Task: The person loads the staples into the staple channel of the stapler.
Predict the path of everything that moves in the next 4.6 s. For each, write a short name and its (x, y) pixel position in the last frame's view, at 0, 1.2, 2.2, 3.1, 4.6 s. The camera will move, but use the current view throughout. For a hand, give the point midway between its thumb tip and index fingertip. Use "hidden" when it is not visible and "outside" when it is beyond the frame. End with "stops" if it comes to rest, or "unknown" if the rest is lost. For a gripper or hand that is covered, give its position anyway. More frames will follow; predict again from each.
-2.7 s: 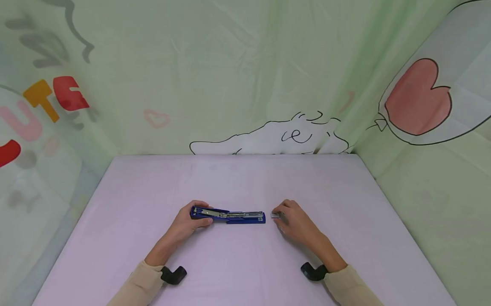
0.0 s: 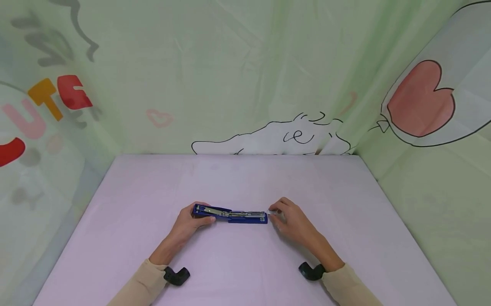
strip of silver staples: (273, 212) (268, 211) (262, 212) stops
right hand: (280, 214) (276, 213) (271, 213) stops

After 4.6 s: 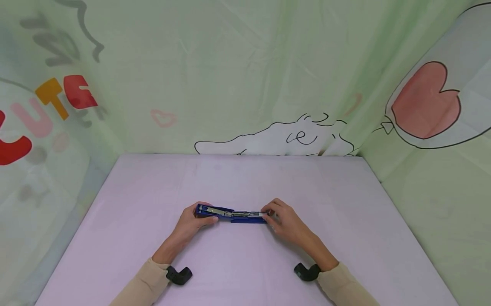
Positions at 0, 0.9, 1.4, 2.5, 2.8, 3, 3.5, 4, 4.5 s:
blue stapler: (232, 216) (233, 216) (233, 216) (234, 215) (235, 215) (236, 215) (238, 215) (240, 215) (243, 214)
left hand: (227, 213) (227, 213) (228, 213) (231, 212) (232, 211) (233, 211) (238, 209) (241, 208) (245, 207)

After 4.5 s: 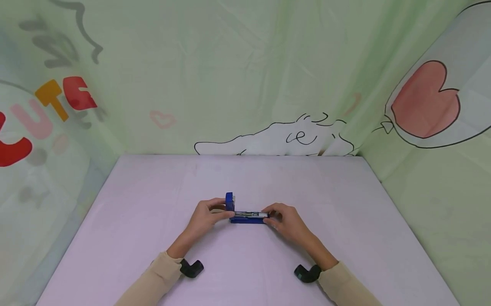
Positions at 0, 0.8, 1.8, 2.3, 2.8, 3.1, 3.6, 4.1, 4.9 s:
left hand: (244, 208) (248, 208) (252, 208) (254, 209) (256, 209) (256, 209) (257, 210) stops

